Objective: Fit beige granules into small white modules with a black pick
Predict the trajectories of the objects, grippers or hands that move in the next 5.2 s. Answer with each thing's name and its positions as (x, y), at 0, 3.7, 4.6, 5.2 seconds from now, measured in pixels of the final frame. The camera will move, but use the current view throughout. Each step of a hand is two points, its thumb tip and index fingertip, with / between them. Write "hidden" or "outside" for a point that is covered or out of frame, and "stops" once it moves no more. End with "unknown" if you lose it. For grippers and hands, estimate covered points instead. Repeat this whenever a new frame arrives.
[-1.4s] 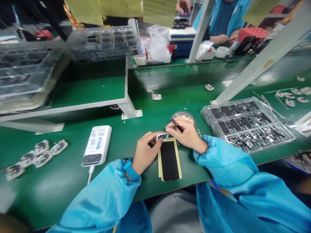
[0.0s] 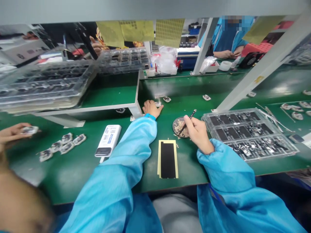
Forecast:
black tweezer-like pick: (189, 120) (174, 131) (173, 131) (176, 131)
small white module: (158, 104) (152, 140) (156, 142) (155, 141)
left hand: (162, 106)/(154, 102) (160, 131)/(161, 130) (161, 141)/(162, 139) (160, 141)/(162, 138)
right hand: (185, 117)/(184, 126) (167, 137)/(167, 134) stops

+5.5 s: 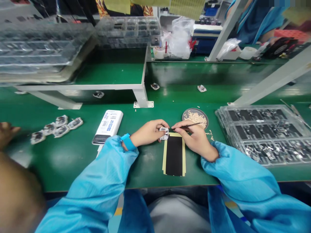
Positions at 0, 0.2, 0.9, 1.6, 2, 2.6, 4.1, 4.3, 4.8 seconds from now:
black tweezer-like pick: (185, 127) (185, 127) (196, 124) (190, 124) (191, 127) (193, 128) (191, 121) (192, 121) (288, 115)
small white module: (164, 133) (164, 133) (167, 131) (166, 129) (167, 128) (172, 133) (172, 131) (172, 131) (172, 126)
left hand: (166, 133)/(169, 130) (167, 133)/(169, 130) (169, 133)/(172, 126) (168, 132)/(171, 123) (172, 131)/(173, 122) (176, 135)/(178, 126) (177, 135)/(177, 124) (175, 134)/(176, 123) (172, 123)/(172, 118)
right hand: (177, 130)/(175, 128) (177, 130)/(175, 128) (183, 128)/(181, 128) (180, 129)/(178, 127) (186, 132)/(184, 129) (180, 132)/(179, 127) (181, 124)/(181, 122) (181, 123)/(181, 122) (267, 122)/(263, 128)

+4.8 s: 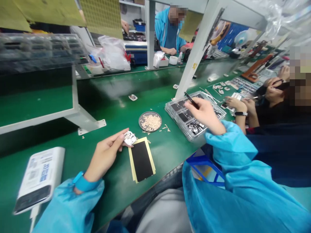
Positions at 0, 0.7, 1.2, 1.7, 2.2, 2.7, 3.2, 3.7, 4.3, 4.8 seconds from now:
black tweezer-like pick: (191, 100) (176, 122) (140, 129) (141, 127) (140, 129) (140, 128) (140, 128) (139, 128) (141, 126) (140, 128)
small white module: (129, 138) (133, 142) (135, 147) (131, 141) (133, 137) stops
left hand: (126, 135)/(128, 130) (131, 137)/(134, 137) (132, 140)/(132, 144) (121, 133)/(129, 134) (122, 135)/(128, 131) (127, 139)/(129, 130) (132, 141)/(129, 129) (130, 140)/(129, 129) (132, 141)/(129, 130) (132, 141)/(131, 132)
right hand: (184, 108)/(187, 112) (170, 127)/(174, 124) (131, 136)/(130, 132) (132, 136)/(136, 137) (132, 139)/(136, 141) (132, 137)/(137, 140) (133, 136)/(137, 139) (131, 136)/(139, 139) (132, 135)/(135, 132) (130, 139)/(131, 134)

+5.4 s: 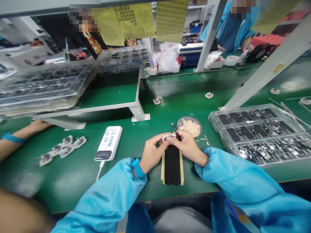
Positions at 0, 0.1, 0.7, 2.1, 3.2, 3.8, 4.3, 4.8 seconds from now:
black tweezer-like pick: (176, 132) (176, 132) (183, 128) (194, 121) (183, 130) (176, 137) (182, 136) (179, 135)
small white module: (168, 138) (167, 138) (168, 138) (148, 108) stops
small white module: (157, 101) (157, 101) (157, 101) hidden (158, 142) (157, 142) stops
left hand: (170, 141)/(171, 134) (169, 140)/(170, 134) (168, 140)/(170, 134) (156, 104)/(150, 100) (166, 151)/(166, 139) (162, 142)/(165, 138) stops
right hand: (166, 140)/(169, 140) (165, 140)/(169, 140) (176, 131)/(175, 131) (190, 118)/(187, 127) (174, 135)/(175, 134) (171, 141)/(169, 139) stops

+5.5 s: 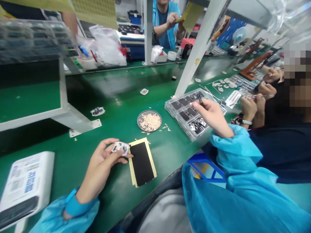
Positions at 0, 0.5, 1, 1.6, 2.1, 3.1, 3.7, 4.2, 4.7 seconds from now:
black tweezer-like pick: (201, 102) (198, 122) (176, 126) (137, 133) (135, 138) (136, 135) (134, 137) (135, 130) (134, 129)
small white module: (121, 149) (127, 153) (124, 155) (120, 148) (122, 145) (124, 146) (125, 144) (125, 142) (126, 139)
small black screen with flex cable: hidden hidden hidden (132, 135) (127, 142) hidden hidden hidden hidden
left hand: (126, 148)/(119, 141) (133, 150)/(130, 145) (128, 148)/(130, 145) (124, 148)/(124, 139) (125, 153)/(124, 137) (128, 151)/(125, 138) (125, 149)/(124, 138) (127, 144)/(127, 138) (127, 142)/(127, 136)
right hand: (192, 108)/(191, 111) (194, 130)/(194, 119) unknown

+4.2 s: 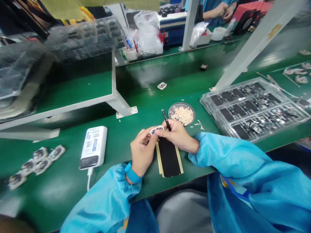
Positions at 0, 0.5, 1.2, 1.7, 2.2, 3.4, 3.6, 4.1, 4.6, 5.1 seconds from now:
black tweezer-like pick: (166, 120) (165, 120) (164, 130) (170, 121) (185, 103) (168, 123) (171, 122) (168, 128) (167, 129) (180, 124)
small white module: (156, 131) (157, 129) (153, 132) (159, 130) (154, 87) (126, 102) stops
small white module: (162, 85) (162, 85) (162, 85) (162, 85) hidden (148, 141) (148, 141) (147, 142) (147, 142) (150, 134)
left hand: (158, 133)/(158, 127) (158, 131)/(157, 125) (156, 134)/(158, 126) (156, 129)/(157, 123) (156, 90)/(151, 86) (153, 138)/(155, 135) (151, 138)/(155, 135) (151, 139)/(156, 135) (151, 141)/(156, 135) (153, 132)/(155, 126)
right hand: (153, 133)/(163, 130) (156, 132)/(159, 124) (162, 133)/(159, 129) (169, 125)/(169, 125) (182, 106)/(182, 108) (160, 130)/(162, 128) (161, 130)/(162, 129) (160, 135)/(157, 134) (159, 138)/(158, 136) (164, 129)/(167, 127)

